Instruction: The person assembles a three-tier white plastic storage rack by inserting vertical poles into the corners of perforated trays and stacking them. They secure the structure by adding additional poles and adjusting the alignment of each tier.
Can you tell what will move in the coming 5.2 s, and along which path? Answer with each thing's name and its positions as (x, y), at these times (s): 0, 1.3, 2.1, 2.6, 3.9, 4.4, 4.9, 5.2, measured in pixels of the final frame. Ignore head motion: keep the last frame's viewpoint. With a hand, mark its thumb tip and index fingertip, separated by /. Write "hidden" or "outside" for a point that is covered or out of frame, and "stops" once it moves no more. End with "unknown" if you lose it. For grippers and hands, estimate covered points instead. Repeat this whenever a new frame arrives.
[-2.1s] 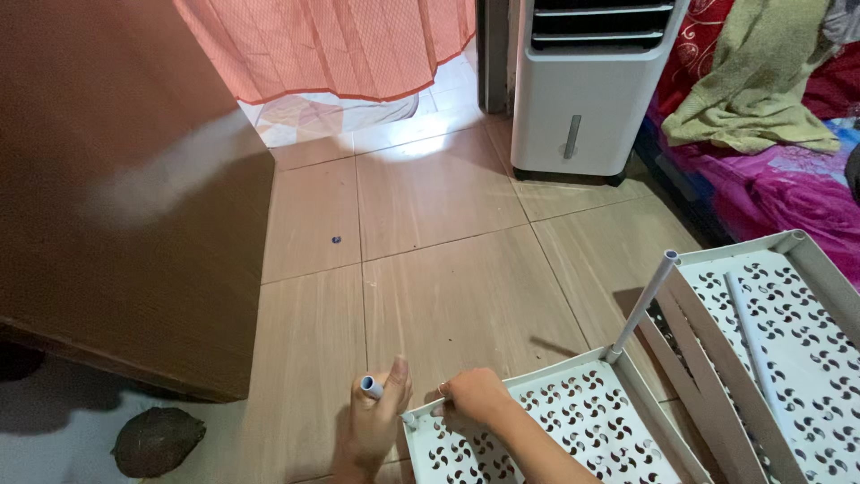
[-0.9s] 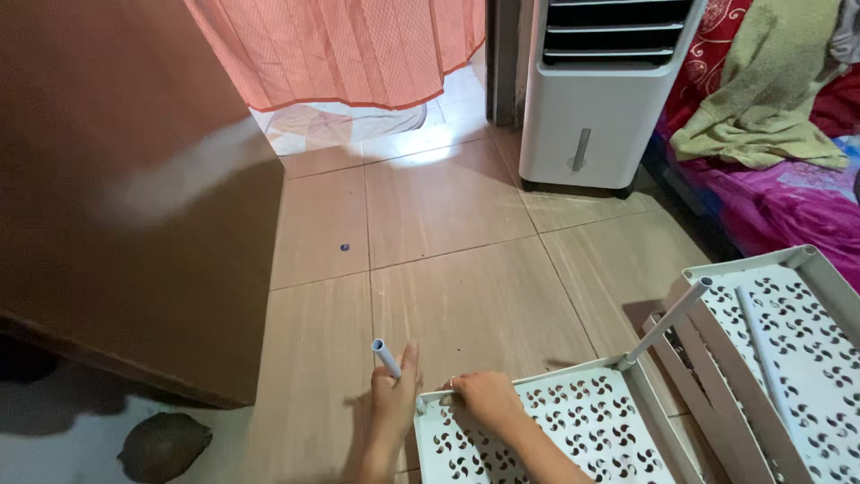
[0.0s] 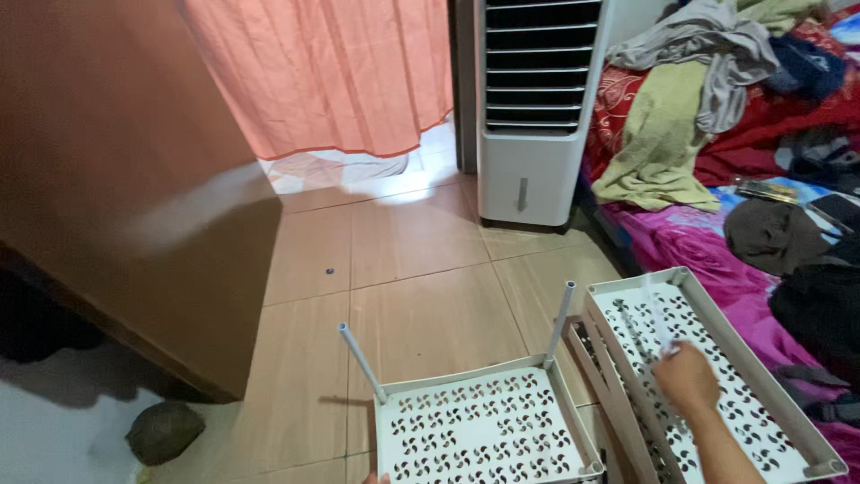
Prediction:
white perforated tray with wheels: (477, 430) (428, 378) stops
white pole: (661, 327) (535, 359) (541, 367) (535, 352) (527, 350) (529, 357) stops
left hand: (394, 432)/(382, 431) (460, 423)/(456, 411) (464, 420)/(460, 409) (462, 422)/(459, 412) (457, 419)/(458, 410) (464, 421)/(463, 409) stops
right hand: (658, 354)/(672, 342) (531, 377)/(530, 365) (540, 387)/(535, 374) (536, 374)/(530, 360) (525, 316)/(527, 349) (533, 321)/(535, 350) (552, 318)/(544, 352) (541, 325)/(552, 355)

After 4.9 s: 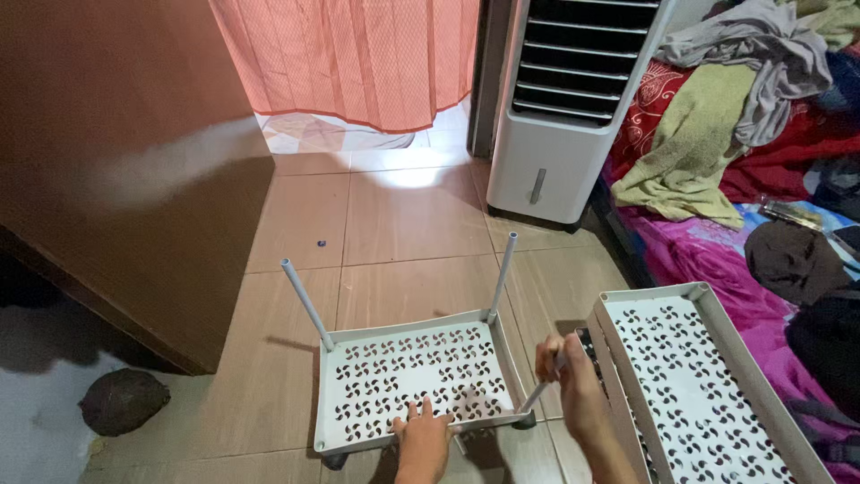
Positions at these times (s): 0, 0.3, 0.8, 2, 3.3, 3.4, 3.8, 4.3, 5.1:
white perforated tray with wheels: (418, 382) (418, 379) (421, 375) (448, 397) (463, 408) (466, 405) (460, 414) (460, 414) (462, 396)
white pole: (544, 383) (543, 382) (542, 375) (602, 410) stops
white pole: hidden hidden hidden hidden (362, 427) (360, 427) (380, 412) (353, 440) (359, 431)
left hand: (458, 432)/(453, 420) (454, 433)/(451, 419) (455, 428)/(453, 415) (482, 456)/(477, 441) (377, 478)/(366, 446) (377, 476)/(369, 445) (354, 448)/(349, 411) (328, 404)/(369, 415) (363, 392)/(361, 430)
right hand: (575, 340)/(560, 375) (559, 344)/(566, 377) (566, 342)/(549, 375) (673, 354)/(653, 360) (364, 429)/(357, 426) (364, 431)/(357, 420) (380, 414)/(372, 403) (354, 453)/(356, 444) (397, 473)/(391, 466)

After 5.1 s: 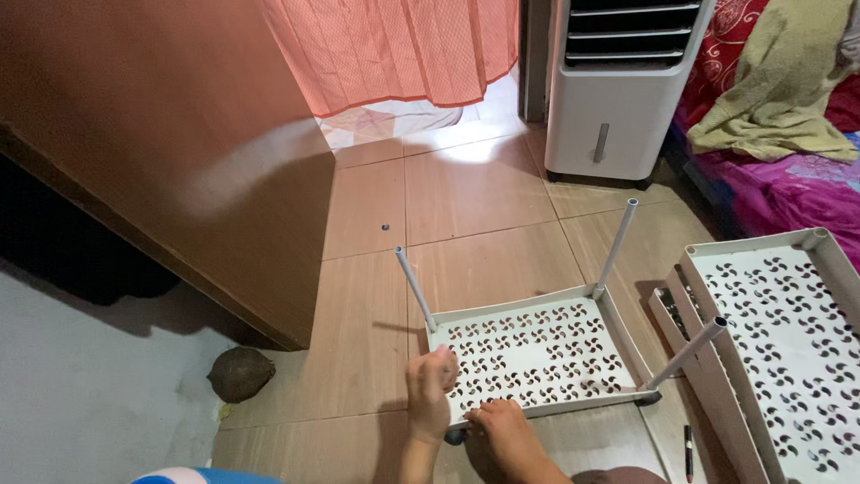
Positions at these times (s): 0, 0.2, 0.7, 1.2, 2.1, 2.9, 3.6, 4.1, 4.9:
white perforated tray with wheels: (533, 354) (530, 353) (528, 351) (523, 346) (528, 344) (517, 336) (537, 354) (532, 356) (522, 340)
white pole: (685, 355) (685, 355) (685, 355) (685, 355) (671, 348) (658, 340) (690, 364) (673, 359) (660, 349)
white pole: (438, 384) (414, 394) (423, 385) (429, 386) (405, 375) (404, 371) (417, 384) stops
left hand: (438, 349)/(440, 384) (380, 355)/(393, 385) (401, 346)/(411, 371) (408, 351)/(414, 382) (362, 338)/(398, 373) (366, 341)/(401, 371) (380, 352)/(403, 380) (375, 343)/(407, 377) (388, 351)/(396, 380)
right hand: (476, 427)/(469, 420) (476, 424)/(469, 415) (474, 418)/(468, 412) (473, 417)/(465, 413) (722, 285)/(696, 338) (692, 292)/(674, 330) (718, 310)/(695, 345) (700, 301)/(680, 333) (688, 304)/(690, 341)

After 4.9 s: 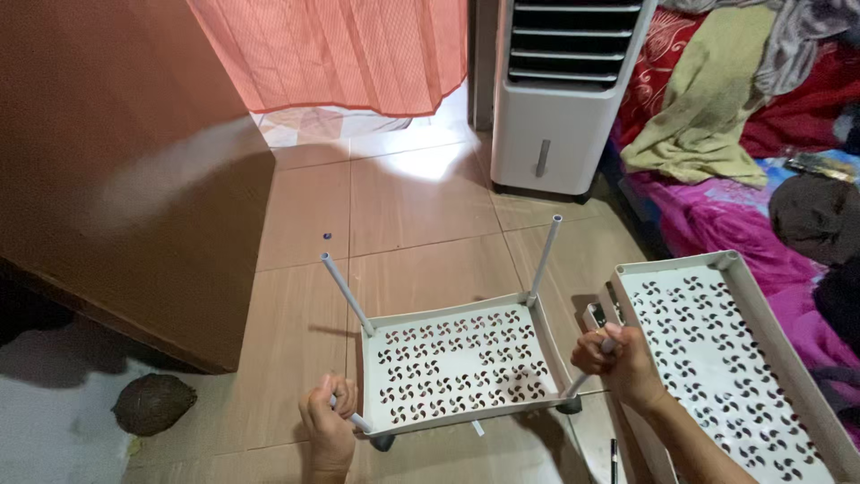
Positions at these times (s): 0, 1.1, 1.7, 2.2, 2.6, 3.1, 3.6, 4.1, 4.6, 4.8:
white perforated tray with wheels: (460, 364) (468, 384) (399, 366) (445, 370) (453, 404) (444, 359) (450, 374) (452, 414) (443, 439) (443, 439)
white perforated tray: (722, 366) (722, 366) (722, 366) (722, 366) (722, 366) (722, 366) (722, 366) (726, 379) (709, 234) (571, 192)
white pole: (348, 294) (350, 309) (285, 294) (335, 290) (331, 320) (332, 306) stops
white pole: (589, 368) (598, 372) (507, 345) (571, 350) (580, 387) (563, 360) stops
white pole: (349, 414) (356, 432) (278, 410) (343, 411) (333, 453) (327, 407) (340, 413) (325, 443) (317, 433) (300, 454)
left hand: (324, 379)/(333, 408) (339, 385)/(349, 418) (242, 365)/(265, 390) (313, 356)/(328, 387) (301, 397)/(318, 430) (295, 352)/(313, 380) (307, 358)/(321, 389) (291, 379)/(311, 410) (280, 375)/(320, 387) (238, 342)/(279, 328)
right hand: (614, 325)/(616, 359) (637, 321)/(617, 358) (519, 294)/(511, 328) (596, 291)/(584, 332) (602, 339)/(592, 378) (549, 403)/(562, 383) (577, 397)/(585, 374) (657, 408)/(669, 403) (699, 307)/(705, 285) (624, 285)/(614, 253)

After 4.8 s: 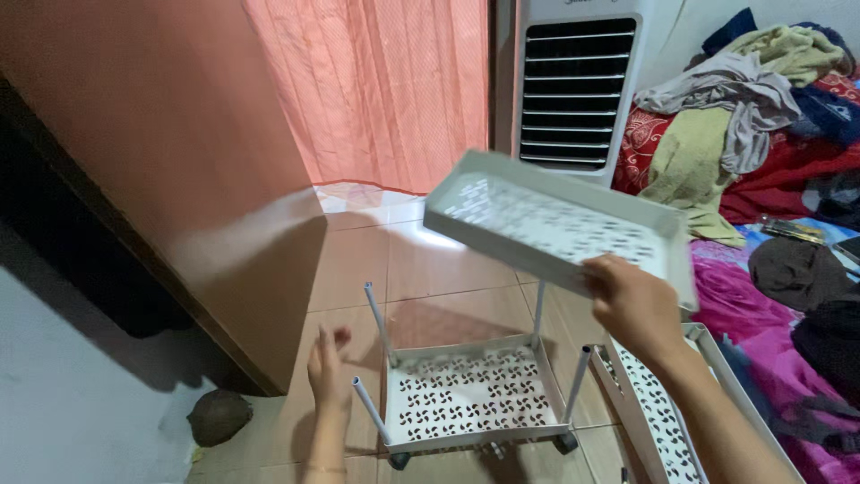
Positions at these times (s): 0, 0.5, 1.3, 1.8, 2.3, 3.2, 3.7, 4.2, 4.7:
white perforated tray with wheels: (473, 395) (473, 395) (473, 395) (473, 395) (473, 395) (446, 405) (430, 414) stops
white perforated tray: (558, 229) (462, 279) (460, 313) (457, 305) (451, 324) (460, 334) (422, 282) (450, 310) (457, 309)
white pole: (372, 410) (372, 410) (372, 410) (372, 410) (367, 420) (381, 368) (361, 415) stops
left hand: (320, 331)/(343, 330) (314, 288)/(338, 299) (330, 336)/(340, 343) (332, 343)/(341, 345) (348, 388)/(359, 378) (388, 337)/(399, 334) (336, 387)/(362, 382) (331, 329)/(352, 326) (338, 335)/(363, 340)
right hand: (592, 285)/(585, 266) (513, 310)/(502, 293) (510, 358)/(497, 345) (512, 354)/(494, 342) (384, 390)/(368, 357) (422, 288)/(415, 261) (385, 317)/(363, 296) (390, 383)/(361, 367) (378, 382)/(367, 364)

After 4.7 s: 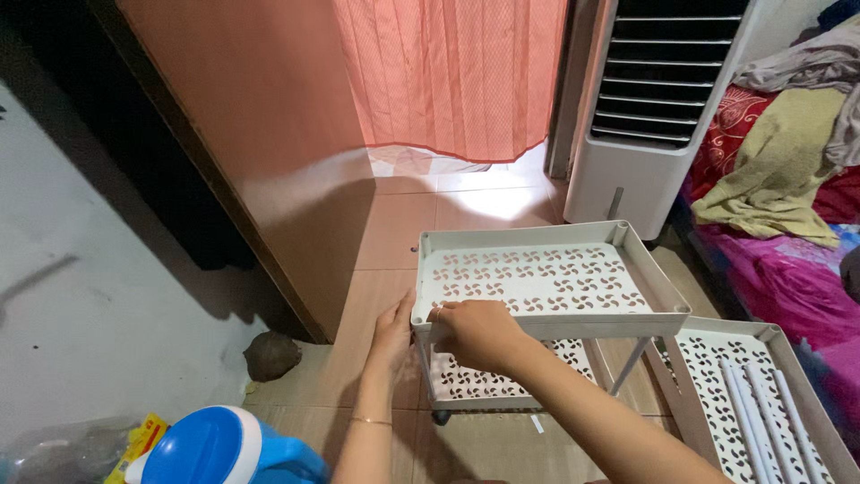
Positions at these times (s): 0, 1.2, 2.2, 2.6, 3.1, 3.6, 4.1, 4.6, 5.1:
white perforated tray with wheels: (524, 374) (524, 374) (524, 374) (524, 374) (524, 374) (489, 387) stops
white perforated tray: (540, 280) (542, 284) (542, 269) (539, 270) (537, 268) (550, 249) (584, 246) (610, 266) (601, 264)
white pole: hidden hidden hidden hidden hidden (407, 280) (417, 258) (421, 255) (427, 250)
white pole: (425, 370) (427, 371) (432, 369) (434, 369) (435, 366) (444, 314) (451, 315) stops
left hand: (406, 294)/(427, 302) (424, 343)/(427, 328) (432, 347)/(435, 329) (433, 346)/(437, 330) (437, 346)/(443, 334) (472, 264)/(469, 254) (498, 244)/(493, 242) (503, 242)/(500, 244) (507, 248)/(503, 252)
right hand: (447, 342)/(437, 324) (442, 335)/(434, 317) (457, 332)/(435, 316) (456, 337)/(438, 316) (449, 333)/(438, 311) (503, 210)/(495, 173) (549, 197)/(538, 169) (535, 225)/(530, 191) (539, 236)/(532, 203)

